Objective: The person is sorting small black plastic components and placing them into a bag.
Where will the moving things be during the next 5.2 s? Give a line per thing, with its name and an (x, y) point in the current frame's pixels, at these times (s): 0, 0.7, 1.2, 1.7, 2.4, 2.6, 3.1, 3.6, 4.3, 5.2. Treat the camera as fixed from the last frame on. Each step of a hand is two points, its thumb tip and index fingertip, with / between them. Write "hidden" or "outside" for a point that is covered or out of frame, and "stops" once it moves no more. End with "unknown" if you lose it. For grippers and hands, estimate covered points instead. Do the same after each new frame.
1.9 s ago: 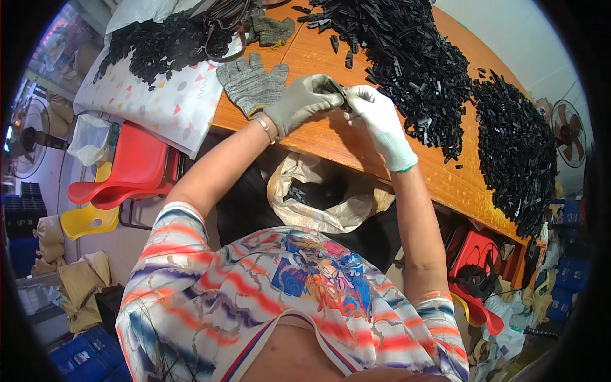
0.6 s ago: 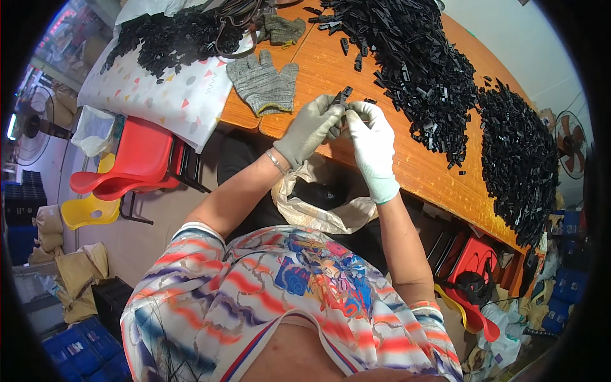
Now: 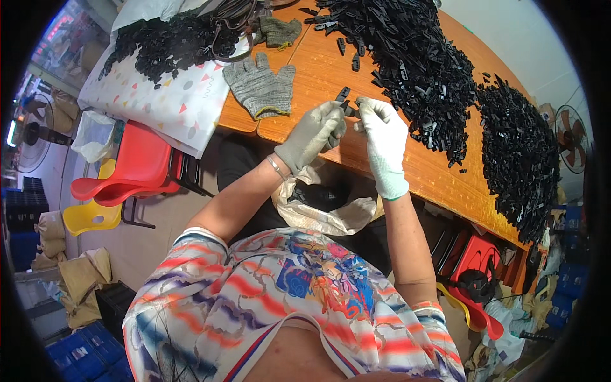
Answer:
black plastic clip: (344, 107) (347, 106) (346, 111) (365, 97) hidden hidden hidden hidden hidden hidden
black plastic clip: (343, 94) (343, 94) (343, 94) (343, 94) (343, 94) (343, 94) (340, 102) (353, 107) stops
left hand: (341, 109)/(345, 120) (342, 111)/(348, 111) (342, 111)/(344, 126) (359, 100)/(362, 107) (326, 179)/(327, 178) (319, 130)/(328, 121) (335, 99)/(338, 93) (352, 101)/(356, 100) (361, 104)/(363, 104) (350, 104)/(353, 108)
right hand: (363, 105)/(360, 104) (357, 107)/(356, 103) (348, 115)/(352, 112) (372, 98)/(369, 97) (346, 163)/(347, 169) (368, 123)/(369, 124) (368, 96)/(368, 96) (376, 91)/(371, 91) (373, 95)/(370, 94) (360, 109)/(364, 105)

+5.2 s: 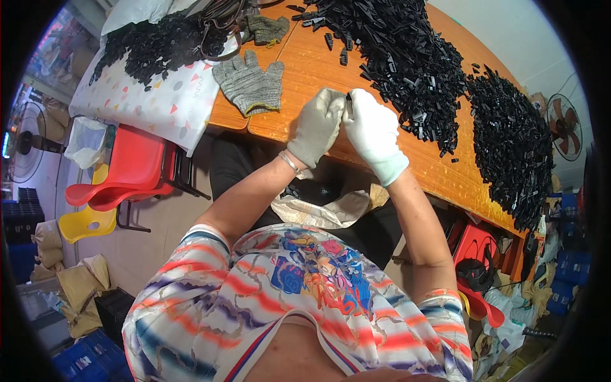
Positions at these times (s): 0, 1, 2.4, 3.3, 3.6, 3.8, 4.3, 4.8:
black plastic clip: (347, 98) (353, 110) hidden hidden hidden hidden hidden hidden
black plastic clip: (344, 57) (344, 57) (343, 78) (343, 81) (347, 87) (348, 86) stops
left hand: (339, 98)/(342, 102) (349, 109)/(357, 107) (331, 84)/(335, 83) (339, 91)/(339, 80) (342, 81)/(352, 89) stops
right hand: (349, 103)/(353, 98) (361, 103)/(349, 108) (380, 100)/(377, 95) (363, 93)/(367, 97) (362, 85)/(361, 84) (365, 84)/(361, 80) (358, 85)/(357, 79) (360, 83)/(359, 77)

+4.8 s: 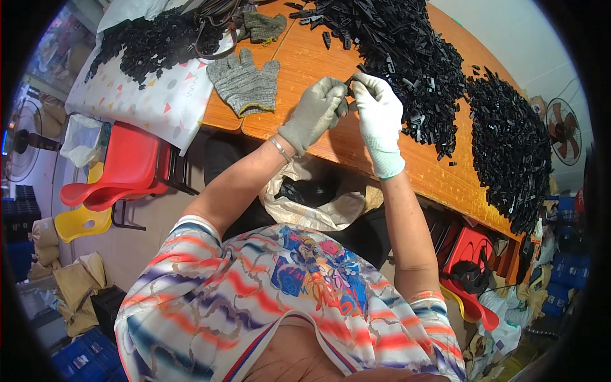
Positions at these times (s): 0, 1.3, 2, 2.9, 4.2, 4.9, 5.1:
black plastic clip: (347, 85) (354, 92) (341, 128) hidden hidden hidden hidden
black plastic clip: (327, 39) (327, 39) (327, 39) (328, 43) (343, 91) stops
left hand: (342, 85)/(348, 93) (345, 100)/(348, 104) (333, 135)/(341, 146) (321, 40)/(330, 37) (338, 88)/(348, 96) (342, 95)/(347, 102) (341, 96)/(345, 101)
right hand: (357, 84)/(356, 78) (371, 89)/(360, 97) (349, 118)/(344, 123) (367, 94)/(375, 96) (359, 89)/(352, 81) (353, 94)/(353, 88) (348, 97)/(352, 94)

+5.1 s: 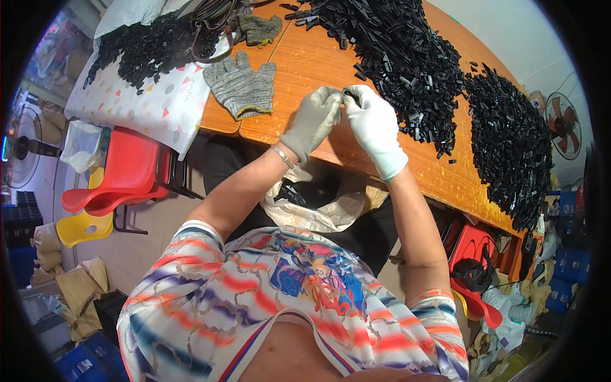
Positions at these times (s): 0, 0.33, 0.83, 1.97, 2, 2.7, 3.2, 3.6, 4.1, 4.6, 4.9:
left hand: (339, 96)/(343, 101) (342, 90)/(344, 104) (343, 96)/(347, 100) (353, 72)/(359, 62) (362, 67)/(369, 58) (363, 66)/(366, 59) (328, 68)/(337, 60) (324, 90)/(322, 80) (309, 89)/(307, 81) (309, 91)/(304, 82) (313, 94)/(315, 83)
right hand: (347, 97)/(351, 94) (343, 99)/(351, 98) (372, 92)/(363, 92) (355, 75)/(358, 72) (356, 77)/(359, 74) (368, 95)/(365, 89) (366, 91)/(370, 84) (375, 89)/(376, 81) (349, 108)/(349, 105) (342, 114)/(337, 111) (351, 102)/(349, 99)

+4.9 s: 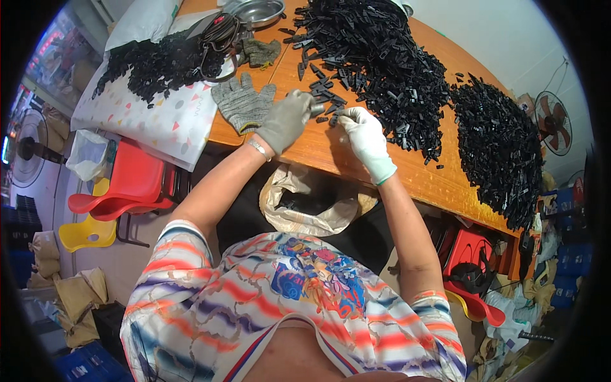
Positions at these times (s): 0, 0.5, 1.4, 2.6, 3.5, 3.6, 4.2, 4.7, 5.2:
black plastic clip: (316, 109) (328, 127) (334, 113) (343, 119) hidden hidden hidden hidden hidden
black plastic clip: hidden hidden hidden (313, 114) (313, 114) (313, 114) (309, 119) (343, 130) (342, 128)
left hand: (308, 112)/(309, 102) (326, 120)/(329, 119) (331, 118)/(337, 116) (337, 123)/(341, 126) (302, 159)/(305, 146) (307, 131)/(306, 120) (311, 107)/(311, 108) (337, 123)/(334, 122) (341, 135)/(340, 123)
right hand: (342, 117)/(340, 115) (338, 118)/(335, 118) (347, 112)/(340, 106) (351, 118)/(349, 115) (359, 107)/(362, 112) (356, 105)/(363, 107) (369, 124)/(367, 125) (356, 130)/(350, 128) (349, 136)/(345, 141)

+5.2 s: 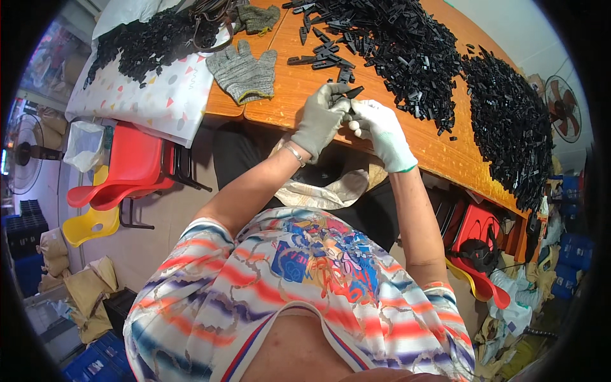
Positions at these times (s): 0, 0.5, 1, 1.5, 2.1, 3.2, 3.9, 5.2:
black plastic clip: (351, 94) (340, 91) (343, 85) (349, 89) (344, 99) (317, 149) hidden hidden
black plastic clip: (301, 60) (301, 60) (301, 60) (301, 60) (301, 60) (301, 60) (305, 58) (316, 90)
small black plastic piece: (330, 81) (330, 81) (330, 81) (330, 81) (330, 81) (330, 81) (327, 78) (327, 64)
left hand: (350, 101)/(347, 88) (330, 92)/(344, 92) (342, 92)/(347, 100) (344, 94)/(350, 95) (340, 98)/(347, 104) (317, 157)/(322, 141) (304, 62)/(300, 54) (310, 74)/(324, 77)
right hand: (358, 102)/(354, 108) (361, 91)/(356, 97) (357, 87)/(354, 81) (358, 87)/(355, 80) (346, 100)/(354, 102) (333, 112)/(335, 120) (335, 80)/(329, 75) (334, 62)/(330, 63)

